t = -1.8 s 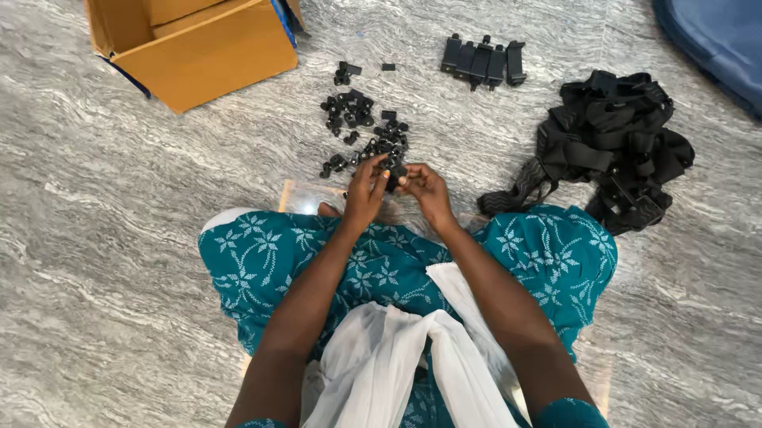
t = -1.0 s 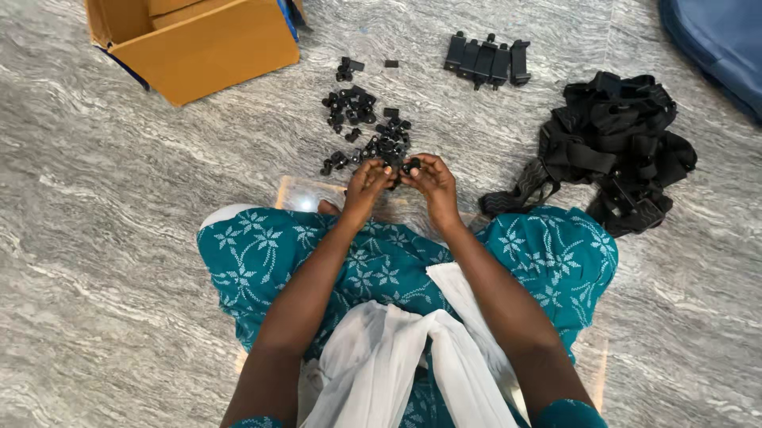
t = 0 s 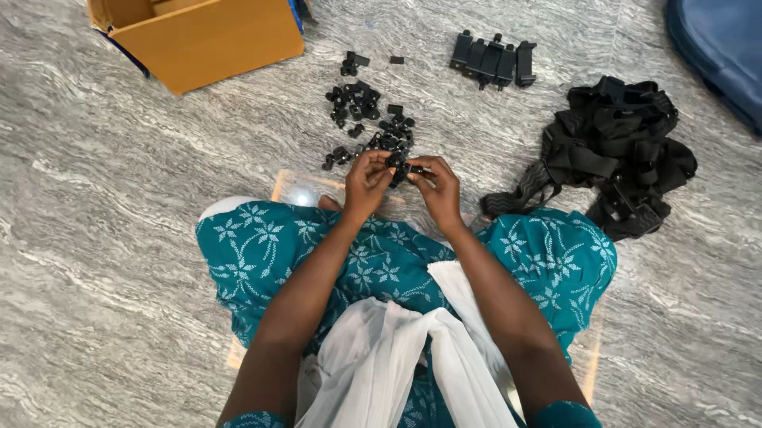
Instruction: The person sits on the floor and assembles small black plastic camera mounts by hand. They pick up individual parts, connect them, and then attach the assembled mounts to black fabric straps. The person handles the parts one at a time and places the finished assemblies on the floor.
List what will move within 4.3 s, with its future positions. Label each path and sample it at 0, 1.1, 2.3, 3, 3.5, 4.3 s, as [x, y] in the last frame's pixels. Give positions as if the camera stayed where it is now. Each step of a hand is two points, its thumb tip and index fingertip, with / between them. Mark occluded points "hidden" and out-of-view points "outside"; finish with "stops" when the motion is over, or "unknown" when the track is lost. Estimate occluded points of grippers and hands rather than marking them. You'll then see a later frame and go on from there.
small black plastic mount piece: [396, 169] [392, 180] [385, 180] [391, 187] [394, 188] [416, 173]
small black plastic connector: hidden hidden hidden hidden [367, 121] [391, 175]
left hand: [393, 172]/[387, 155] [383, 167]/[382, 154] [343, 155]/[342, 143] [357, 141]/[370, 118] [365, 133]/[362, 121] [387, 172]/[388, 163]
right hand: [410, 176]/[410, 164] [405, 183]/[402, 176] [394, 187]/[395, 172] [397, 185]/[396, 176] [403, 184]/[401, 175] [423, 167]/[425, 156]

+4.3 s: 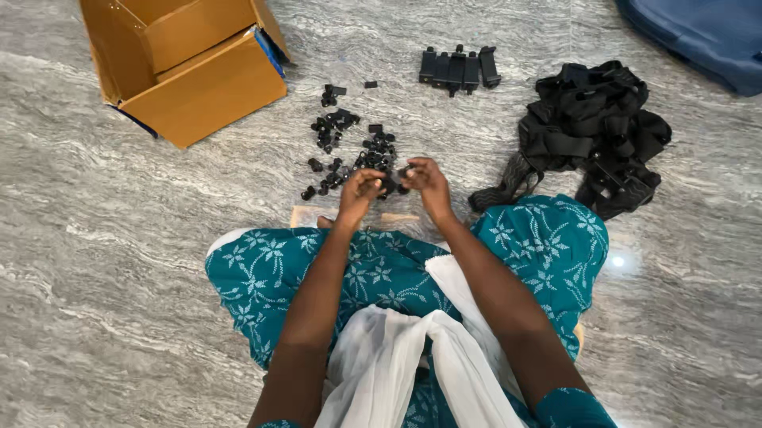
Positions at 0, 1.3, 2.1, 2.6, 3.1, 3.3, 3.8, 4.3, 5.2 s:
small black plastic mount piece: [405, 178] [399, 182] [403, 177] [394, 182] [387, 181] [389, 194] hidden hidden hidden
left hand: [379, 182]/[379, 175] [385, 187]/[379, 169] [385, 186]/[378, 170] [384, 191]/[382, 172] [380, 186]/[378, 169] [387, 185]/[381, 168] [376, 187]/[370, 170] [393, 177]/[398, 156] [333, 148]/[320, 135]
right hand: [409, 172]/[410, 162] [402, 181]/[406, 168] [408, 175]/[413, 165] [397, 190]/[398, 178] [393, 186]/[389, 161] [389, 207]/[382, 174] [430, 179]/[428, 164] [428, 188]/[426, 176] [446, 177]/[446, 164]

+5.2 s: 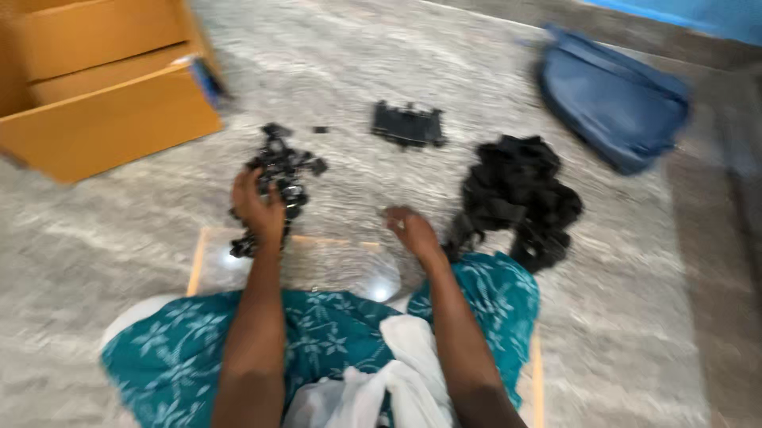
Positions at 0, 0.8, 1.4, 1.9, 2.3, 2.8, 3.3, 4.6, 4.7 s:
black fabric head strap with mount plate: [461, 235] [398, 223] [360, 262] [351, 246] [354, 236] [273, 257] [277, 259] [334, 236] [334, 233]
black fabric strap: hidden [448, 241] [404, 246] stops
left hand: [271, 185]/[257, 170] [373, 248]/[359, 208] [349, 247]/[350, 234] [350, 247]/[343, 230] [332, 241]/[327, 224] [256, 226]/[286, 203] [244, 223]/[286, 195] [312, 225]/[308, 220] [327, 234]/[317, 218]
right hand: [391, 225]/[390, 212] [382, 228]/[387, 219] [441, 203]/[445, 202] [370, 241]/[359, 225] [393, 219]/[390, 204] [290, 338]/[267, 317] [335, 271]/[326, 228] [353, 235]/[349, 214] [356, 233]/[354, 214]

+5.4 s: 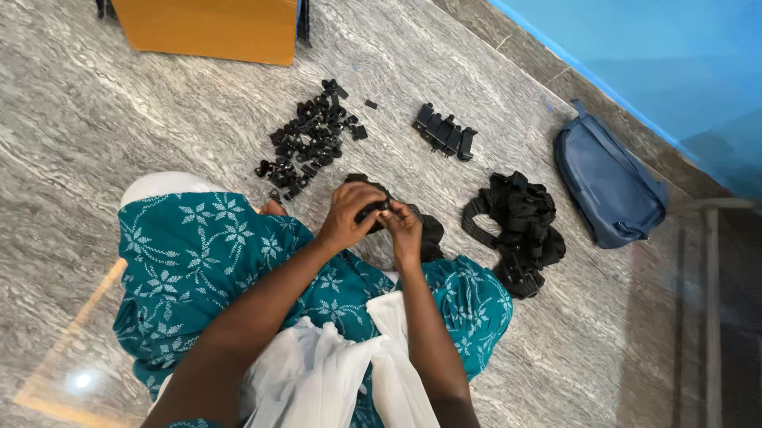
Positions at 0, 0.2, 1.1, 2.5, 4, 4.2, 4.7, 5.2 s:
black fabric head strap with mount plate: [368, 200] [369, 194] [381, 213] [332, 187] [358, 193] [361, 200] [369, 222] [372, 220]
left hand: [375, 214]/[381, 199] [380, 223]/[392, 214] [381, 224]/[382, 197] [331, 173]/[327, 166] [330, 172]/[327, 165] [339, 182]/[338, 175] [357, 199]/[355, 198] [354, 198]/[353, 197]
right hand: [385, 212]/[387, 200] [395, 211]/[391, 194] [401, 212]/[402, 193] [350, 251]/[343, 231] [390, 231]/[390, 228] [386, 237]/[393, 231] [382, 262]/[383, 255] [399, 247]/[404, 245]

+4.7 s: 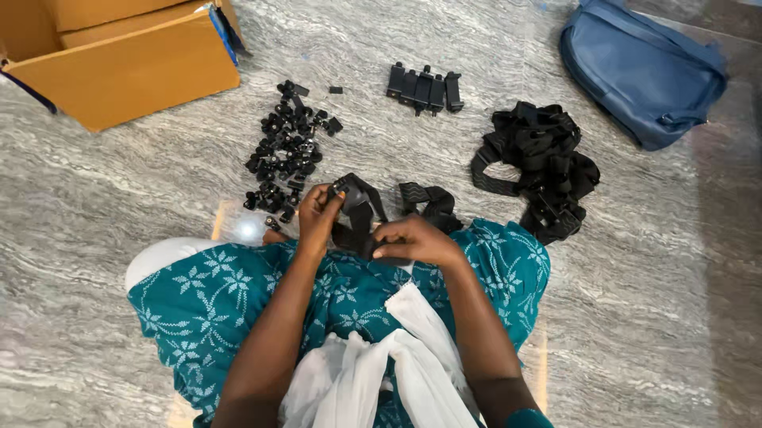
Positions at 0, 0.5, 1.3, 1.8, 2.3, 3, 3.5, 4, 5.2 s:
black fabric head strap with mount plate: [357, 215] [360, 212] [357, 219] [380, 245] [376, 245] [369, 216] [426, 240] [415, 238] [417, 237]
left hand: [341, 194]/[340, 192] [337, 194]/[337, 193] [339, 197]/[337, 190] [380, 222]/[383, 210] [378, 220]/[380, 208] [344, 198]/[342, 179] [291, 264]/[285, 248] [314, 234]/[312, 207] [394, 263]/[418, 264]
right hand: [378, 254]/[379, 246] [394, 232]/[399, 229] [386, 262]/[388, 254] [390, 281]/[402, 269] [386, 279]/[402, 268] [405, 246]/[403, 239] [418, 234]/[417, 226] [398, 249]/[393, 234] [524, 191]/[555, 181]

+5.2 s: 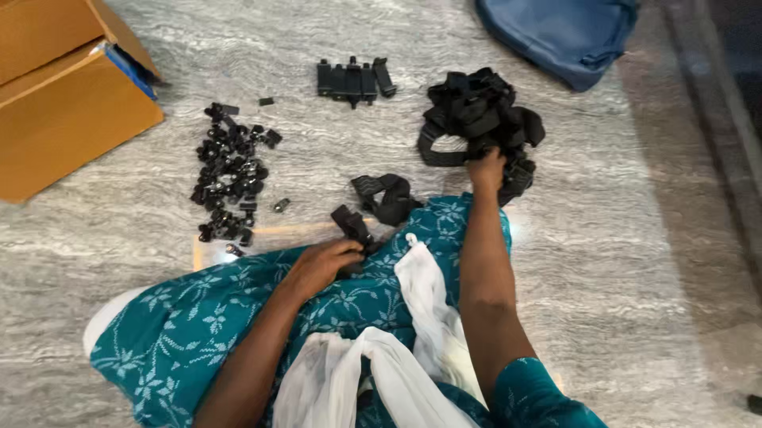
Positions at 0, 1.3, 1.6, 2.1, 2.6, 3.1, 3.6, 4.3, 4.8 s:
black fabric head strap with mount plate: [352, 232] [351, 238] [351, 237] [334, 264] stops
black head strap with phone clamp: [467, 145] [496, 208] [495, 209] [369, 211] [322, 245] [303, 264] [296, 257] [271, 231] [287, 235]
left hand: [338, 263]/[362, 258] [319, 253]/[351, 235] [316, 253]/[347, 234] [303, 224]/[311, 193] [311, 257]/[333, 211] [274, 286]/[306, 222] [262, 274]/[296, 220] [246, 222]/[272, 196] [275, 229]/[289, 209]
right hand: [466, 163]/[493, 147] [547, 175]/[543, 176] [549, 179]/[543, 178] [409, 250]/[387, 239] [347, 300]/[329, 298] [339, 304]/[338, 230] [316, 283]/[330, 257] [291, 283]/[293, 246] [309, 263]/[306, 245]

